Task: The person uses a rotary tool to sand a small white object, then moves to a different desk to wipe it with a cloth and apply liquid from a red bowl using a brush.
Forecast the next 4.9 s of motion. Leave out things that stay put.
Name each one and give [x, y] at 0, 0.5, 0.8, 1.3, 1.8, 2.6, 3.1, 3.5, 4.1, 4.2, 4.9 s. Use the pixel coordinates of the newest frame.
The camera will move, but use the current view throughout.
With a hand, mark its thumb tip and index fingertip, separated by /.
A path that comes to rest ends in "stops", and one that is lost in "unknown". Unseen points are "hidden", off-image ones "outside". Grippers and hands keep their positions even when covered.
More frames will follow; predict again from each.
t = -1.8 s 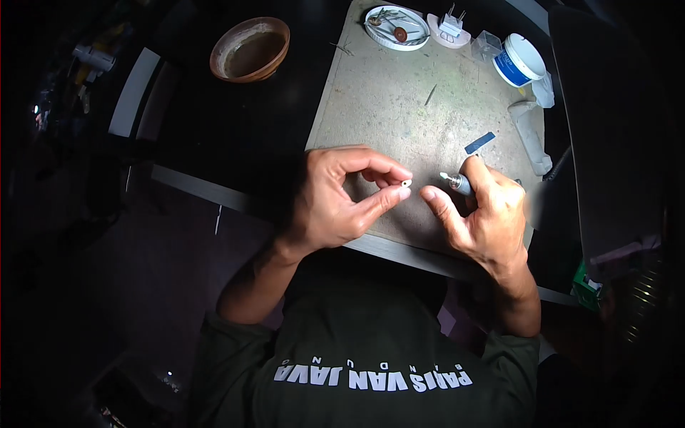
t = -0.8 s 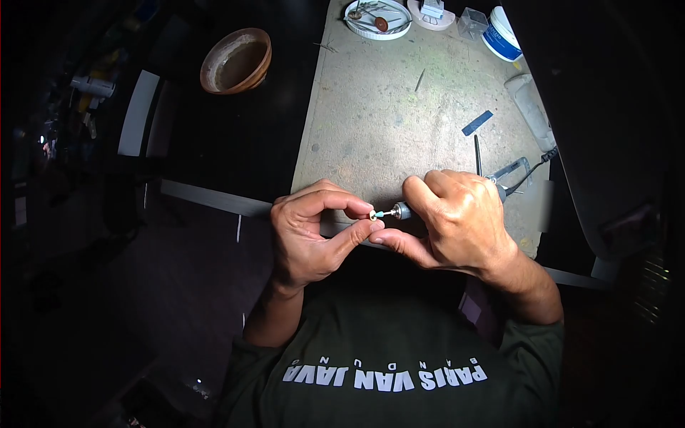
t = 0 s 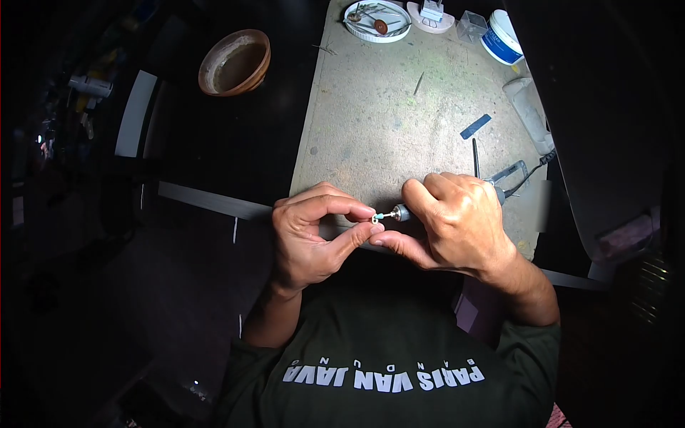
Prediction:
small white workpiece: [375, 219] [378, 216] [386, 217] [389, 216] [389, 211] [391, 210] [391, 209] [391, 211] [392, 215] [392, 213] [390, 209]
gray rotary tool: [404, 213] [423, 203] [433, 204] [435, 201] [437, 197] [423, 208] stops
left hand: [376, 224]/[368, 212] [379, 224]/[373, 213] [385, 224]/[381, 217] [391, 223]/[384, 218] [391, 221]/[389, 205] [388, 216]/[390, 203] [385, 215]/[390, 201] unknown
right hand: [374, 243]/[423, 216] [389, 221]/[438, 207] [396, 224]/[448, 211] [398, 224]/[448, 208] [398, 227]/[448, 208] [393, 236]/[442, 210] [391, 234]/[440, 206] [390, 235]/[441, 210] [387, 241]/[437, 207] [389, 240]/[439, 210] [396, 231]/[440, 203]

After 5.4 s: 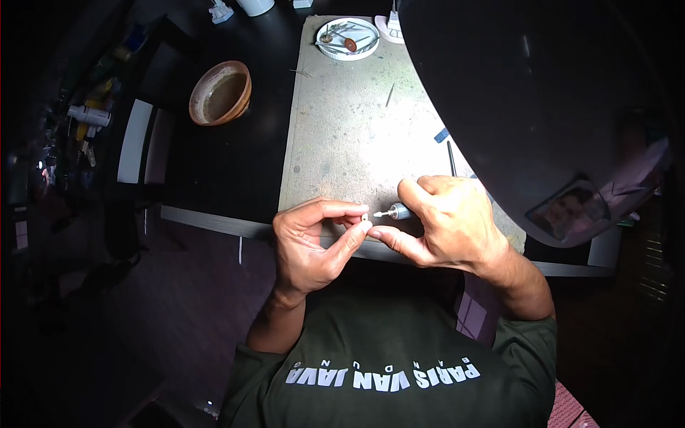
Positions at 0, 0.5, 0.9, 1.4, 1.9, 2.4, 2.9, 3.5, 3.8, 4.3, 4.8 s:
small white workpiece: [365, 216] [364, 216] [365, 227] [370, 227] [372, 220] [372, 218] [374, 218] [376, 220] [375, 220] [377, 228] [375, 233]
left hand: [363, 224]/[363, 209] [366, 226]/[362, 212] [372, 233]/[361, 224] [374, 235]/[367, 224] [366, 223]/[369, 221] [364, 222]/[369, 225] [366, 222]/[370, 227] [370, 224]/[373, 226] [370, 224]/[373, 225] [369, 232]/[371, 226] [374, 237]/[373, 227]
right hand: [377, 238]/[411, 208] [380, 234]/[415, 210] [382, 231]/[418, 212] [382, 229]/[420, 210] [382, 226]/[421, 208] [383, 226]/[420, 208] [384, 227]/[421, 208] [381, 237]/[422, 215] [380, 240]/[421, 214] [382, 244]/[424, 217] [383, 246]/[426, 219]

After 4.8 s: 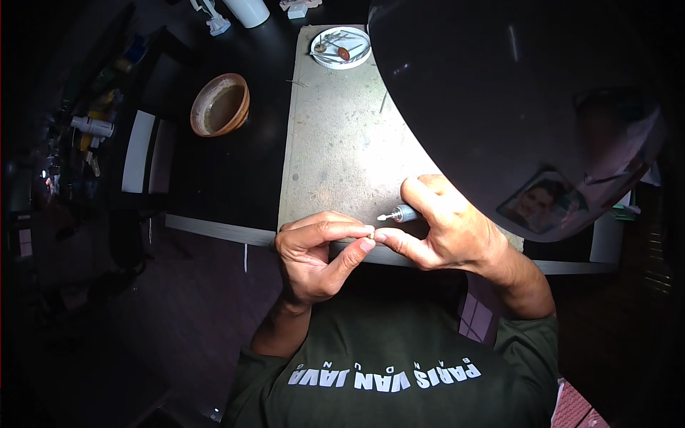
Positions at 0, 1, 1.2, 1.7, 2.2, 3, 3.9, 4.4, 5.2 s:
small white workpiece: [370, 236] [373, 233] [381, 236] [380, 239] [372, 230] [377, 228] [371, 222] stops
gray rotary tool: [406, 213] [402, 227] [403, 233] [404, 230] [411, 215] [411, 213] [406, 218] [405, 219] hidden
right hand: [379, 249]/[420, 222] [377, 261]/[421, 232] [376, 264]/[421, 235] [374, 266]/[417, 233] [379, 254]/[415, 222] [381, 247]/[415, 214] [378, 246]/[407, 209] [378, 244]/[405, 207] unknown

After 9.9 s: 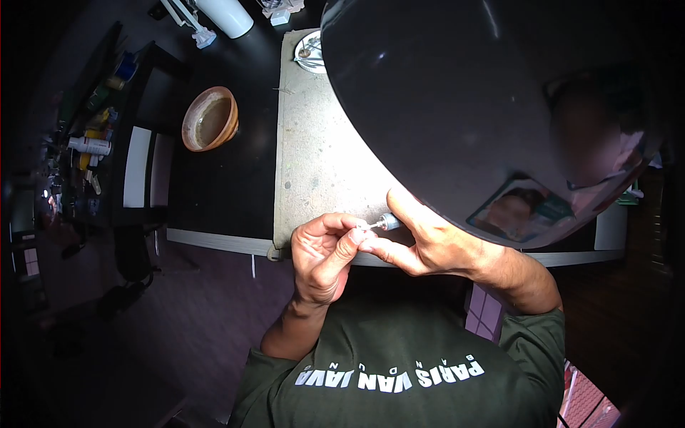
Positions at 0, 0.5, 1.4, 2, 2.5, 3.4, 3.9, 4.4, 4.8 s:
left hand: [352, 234]/[358, 225] [353, 235]/[358, 227] [358, 242]/[358, 235] [360, 238]/[347, 234] unknown
right hand: [369, 242]/[383, 214] [371, 239]/[384, 213] [380, 229]/[389, 209] [369, 254]/[391, 220] stops

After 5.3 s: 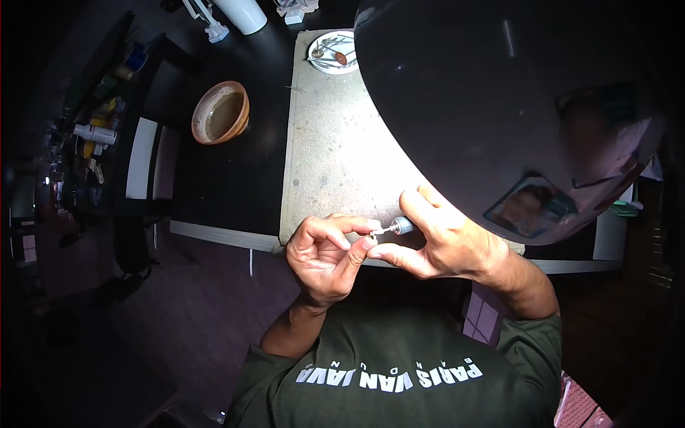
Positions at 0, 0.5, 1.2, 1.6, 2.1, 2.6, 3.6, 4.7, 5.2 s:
left hand: [368, 240]/[342, 241] [370, 240]/[342, 241] [371, 239]/[339, 239] [373, 240]/[338, 241] [373, 240]/[339, 239] [377, 243]/[367, 237] [373, 235]/[355, 225] stops
right hand: [376, 253]/[404, 218] [379, 253]/[402, 224] [378, 255]/[407, 226] [376, 257]/[403, 223] [379, 256]/[402, 224] [386, 242]/[397, 209] [379, 253]/[405, 219] stops

